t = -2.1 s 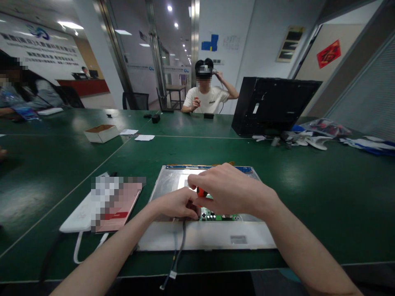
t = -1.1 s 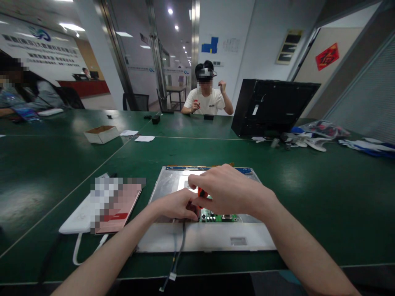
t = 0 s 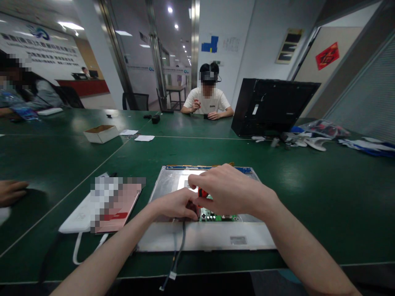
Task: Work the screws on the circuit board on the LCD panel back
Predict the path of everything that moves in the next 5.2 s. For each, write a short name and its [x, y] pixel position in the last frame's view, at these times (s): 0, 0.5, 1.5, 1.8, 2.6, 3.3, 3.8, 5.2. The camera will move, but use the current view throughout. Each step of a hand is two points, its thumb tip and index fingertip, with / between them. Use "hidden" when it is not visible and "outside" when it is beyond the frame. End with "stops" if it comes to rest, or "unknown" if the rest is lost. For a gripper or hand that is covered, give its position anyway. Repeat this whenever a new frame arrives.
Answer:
right hand: [196, 198]/[196, 193] [197, 198]/[196, 193] [200, 202]/[198, 198] [199, 204]/[200, 197] [204, 206]/[201, 202] [199, 199]/[198, 190] [200, 196]/[200, 188] [202, 204]/[199, 197]

